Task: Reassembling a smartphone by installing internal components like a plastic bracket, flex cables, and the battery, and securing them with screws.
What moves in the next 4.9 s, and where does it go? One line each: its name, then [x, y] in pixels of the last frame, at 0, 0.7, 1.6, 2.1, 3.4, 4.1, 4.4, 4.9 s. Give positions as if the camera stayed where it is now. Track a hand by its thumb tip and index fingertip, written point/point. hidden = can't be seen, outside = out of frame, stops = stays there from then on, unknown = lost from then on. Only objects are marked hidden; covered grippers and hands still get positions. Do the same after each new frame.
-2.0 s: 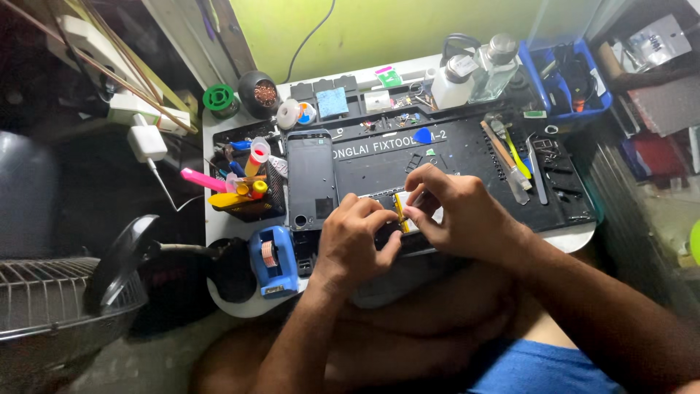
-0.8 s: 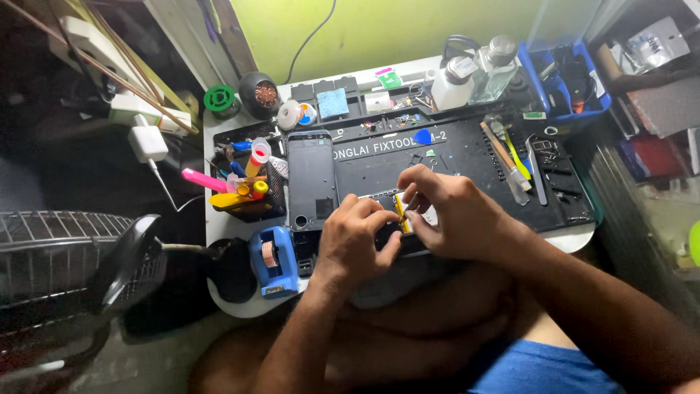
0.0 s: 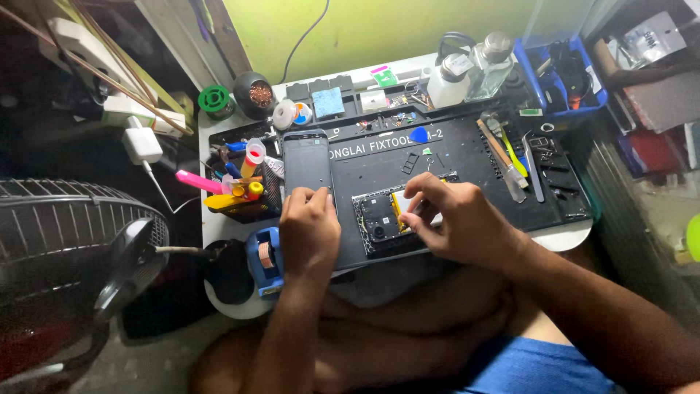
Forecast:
precision screwdriver: [420, 208] hidden hidden [428, 196] [412, 208] [409, 210] [407, 211] hidden
left hand: [330, 210]/[326, 204] [321, 216]/[320, 199] [402, 244]/[399, 233] [401, 240]/[397, 235] [403, 235]/[396, 235] [330, 204]/[328, 203] [327, 208]/[324, 205] [326, 210]/[323, 201]
right hand: [412, 217]/[407, 198] [401, 227]/[408, 224] [408, 221]/[404, 209] [407, 219]/[405, 209] [411, 211]/[412, 192] [395, 215]/[396, 197] [396, 219]/[392, 201] [388, 232]/[391, 227]

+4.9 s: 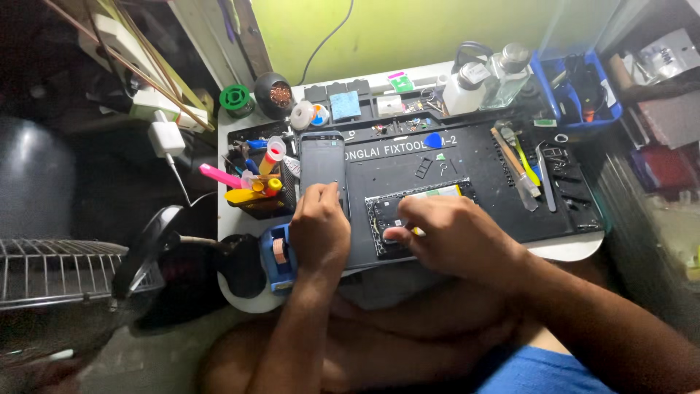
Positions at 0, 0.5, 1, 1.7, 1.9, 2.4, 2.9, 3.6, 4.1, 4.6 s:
precision screwdriver: hidden hidden hidden hidden hidden [409, 212] [425, 206] [451, 186] [408, 214] hidden
left hand: [339, 210]/[336, 201] [382, 227]/[384, 211] [389, 246]/[386, 240] [393, 244]/[390, 239] [393, 244]/[390, 238] [392, 245]/[390, 239] [392, 241]/[390, 241] [391, 224]/[380, 231] [350, 200]/[338, 208] [339, 210]/[337, 209]
right hand: [401, 233]/[404, 229] [402, 224]/[405, 218] [407, 227]/[405, 221] [399, 222]/[401, 212] [401, 222]/[402, 211] [405, 224]/[399, 206] [412, 213]/[416, 195] [428, 182]/[444, 168] [393, 217]/[394, 197] [391, 242]/[386, 236]

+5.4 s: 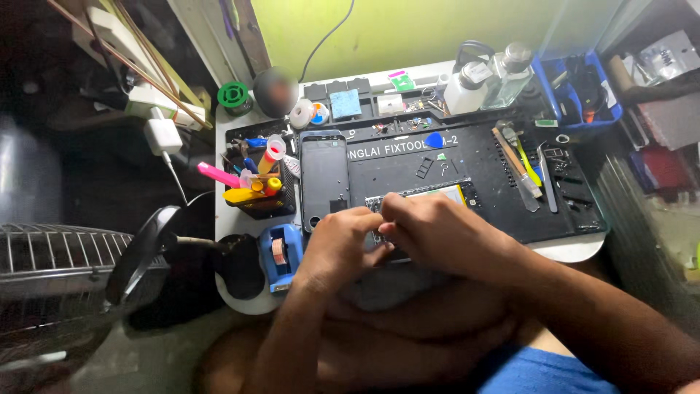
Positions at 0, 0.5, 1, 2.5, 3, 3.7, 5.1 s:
precision screwdriver: hidden hidden [397, 216] [403, 203] hidden hidden [397, 201]
left hand: [383, 251]/[383, 243] [382, 247]/[385, 244] [380, 248]/[383, 244] [339, 212]/[339, 209] [338, 215]/[338, 209] [382, 237]/[384, 226] [387, 227]/[380, 228]
right hand: [396, 234]/[393, 222] [387, 231]/[386, 215] [386, 229]/[383, 210] [393, 204]/[393, 190] [387, 210]/[392, 202] [392, 219]/[391, 207] [398, 213]/[392, 199]

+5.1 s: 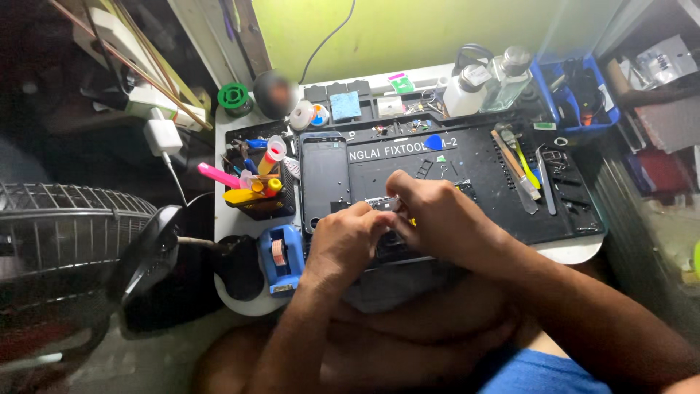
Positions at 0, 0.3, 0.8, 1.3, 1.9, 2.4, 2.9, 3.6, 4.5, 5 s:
precision screwdriver: [397, 204] [398, 203] [405, 199] [410, 197] [405, 189] [397, 192] hidden hidden [383, 191] [381, 193]
left hand: [386, 229]/[380, 231] [382, 231]/[379, 232] [380, 233]/[375, 235] [383, 229]/[375, 232] [344, 204]/[336, 211] [340, 201]/[332, 210] [339, 204]/[335, 204] [378, 221]/[374, 215] [377, 219]/[371, 220] [378, 220]/[373, 220]
right hand: [398, 216]/[392, 202] [396, 213]/[391, 198] [397, 204]/[400, 191] [401, 194]/[409, 182] [390, 190]/[397, 178] [388, 197]/[387, 183] [377, 200]/[376, 194] [385, 204]/[376, 193] [382, 200]/[376, 182] [379, 201]/[372, 184]

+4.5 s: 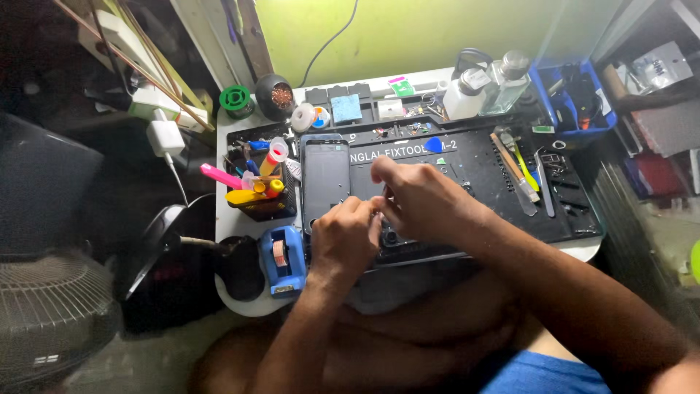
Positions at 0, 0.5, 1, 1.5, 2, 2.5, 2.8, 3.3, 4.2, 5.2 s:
precision screwdriver: [385, 192] [383, 194] [387, 193] [391, 191] [400, 195] [426, 165] [416, 173] [416, 184] [374, 180] [378, 183]
left hand: [379, 220]/[372, 221] [379, 221]/[374, 221] [379, 224]/[374, 224] [386, 227]/[377, 222] [391, 222]/[384, 222] [358, 196]/[352, 198] [342, 198]/[341, 186] [350, 198]/[344, 182] [392, 227]/[374, 194] [383, 213]/[377, 216]
right hand: [384, 200]/[378, 183] [381, 202]/[374, 185] [381, 195]/[383, 180] [382, 197]/[382, 179] [413, 198]/[402, 179] [412, 165]/[418, 158] [402, 173]/[409, 167] [400, 190]/[405, 184] [384, 187]/[373, 178] [373, 188]/[376, 181]

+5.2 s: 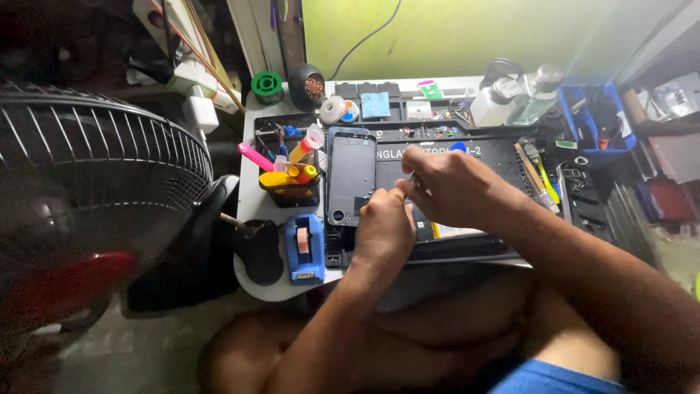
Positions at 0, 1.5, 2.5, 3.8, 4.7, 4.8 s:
precision screwdriver: [411, 178] [420, 177] [528, 169] [474, 241] [487, 235] [486, 235]
left hand: [409, 210]/[402, 212] [407, 208]/[404, 214] [371, 173]/[362, 181] [401, 257]/[409, 201] [402, 249]/[409, 203] [405, 248]/[410, 204]
right hand: [406, 182]/[410, 176] [413, 185]/[417, 170] [515, 155]/[535, 135] [474, 226]/[425, 209] [485, 211]/[473, 218] [483, 210]/[472, 218]

